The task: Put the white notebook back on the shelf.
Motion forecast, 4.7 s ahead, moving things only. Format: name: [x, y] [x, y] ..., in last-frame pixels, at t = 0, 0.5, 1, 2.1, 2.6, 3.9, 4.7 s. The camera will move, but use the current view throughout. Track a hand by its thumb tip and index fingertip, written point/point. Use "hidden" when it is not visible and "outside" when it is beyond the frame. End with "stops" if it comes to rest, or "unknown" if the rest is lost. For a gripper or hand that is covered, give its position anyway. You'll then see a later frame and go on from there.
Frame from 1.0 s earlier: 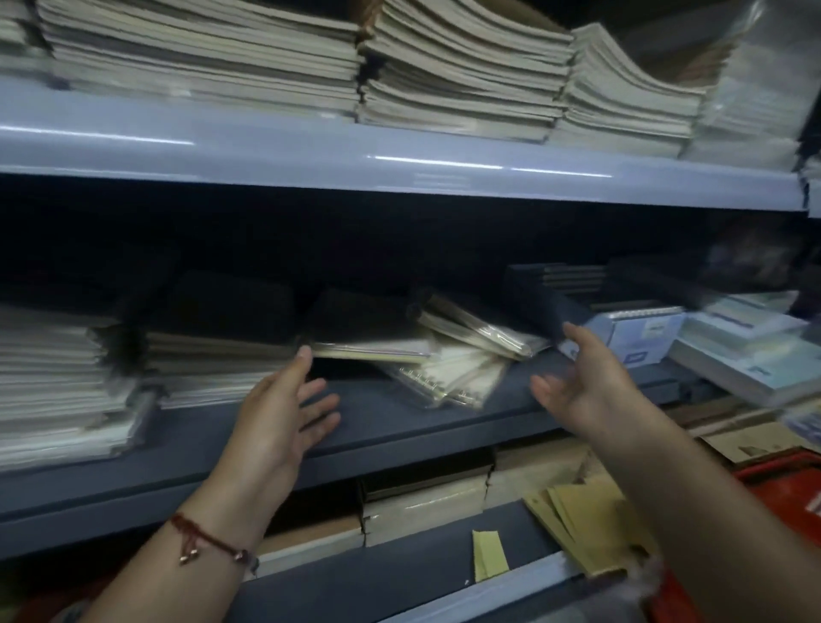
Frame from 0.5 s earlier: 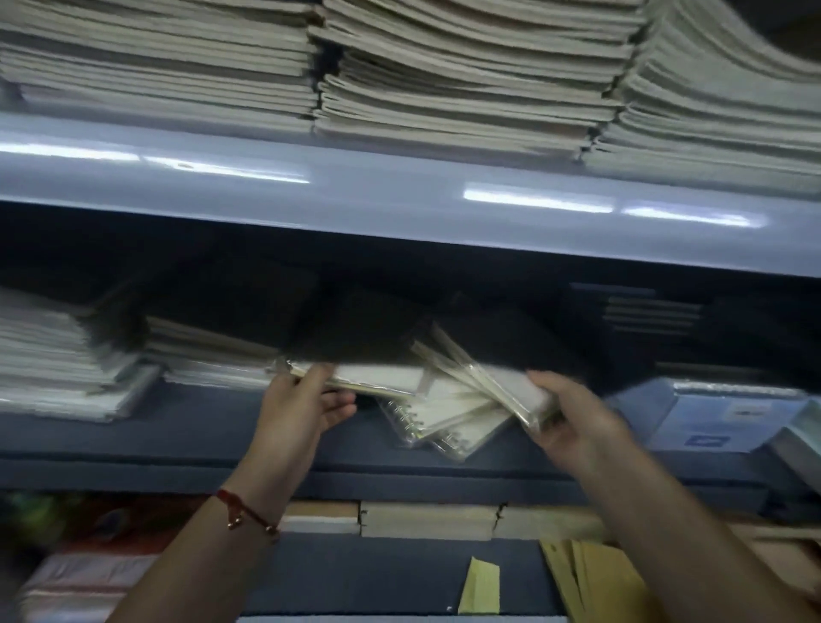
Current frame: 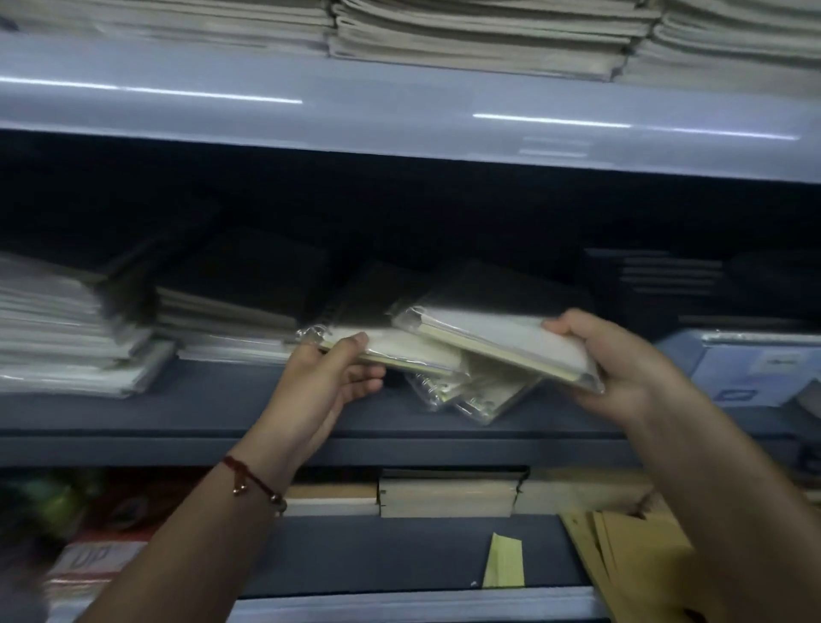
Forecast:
plastic-wrapped white notebook: [385, 339] [424, 355] [532, 328] [468, 357] [462, 356] [451, 354] [458, 344]
pair of plastic-wrapped white notebooks: [498, 329] [462, 318] [573, 308] [491, 322] [462, 310] [449, 306] [452, 301]
small pile of white spiral notebooks: [472, 383] [472, 383] [471, 358] [455, 381] [458, 385] [458, 385] [460, 373]
left hand: [367, 335]/[366, 337] [407, 343]/[400, 381] [476, 399]/[413, 327] [421, 398]/[396, 347] [461, 352]/[414, 316] [426, 339]/[384, 319] [429, 312]/[403, 312]
right hand: [535, 329]/[530, 331] [493, 325]/[488, 333] [588, 319]/[569, 322] [520, 330]/[517, 338] [523, 279]/[503, 297] [501, 328]/[500, 334] [526, 318]/[516, 319]

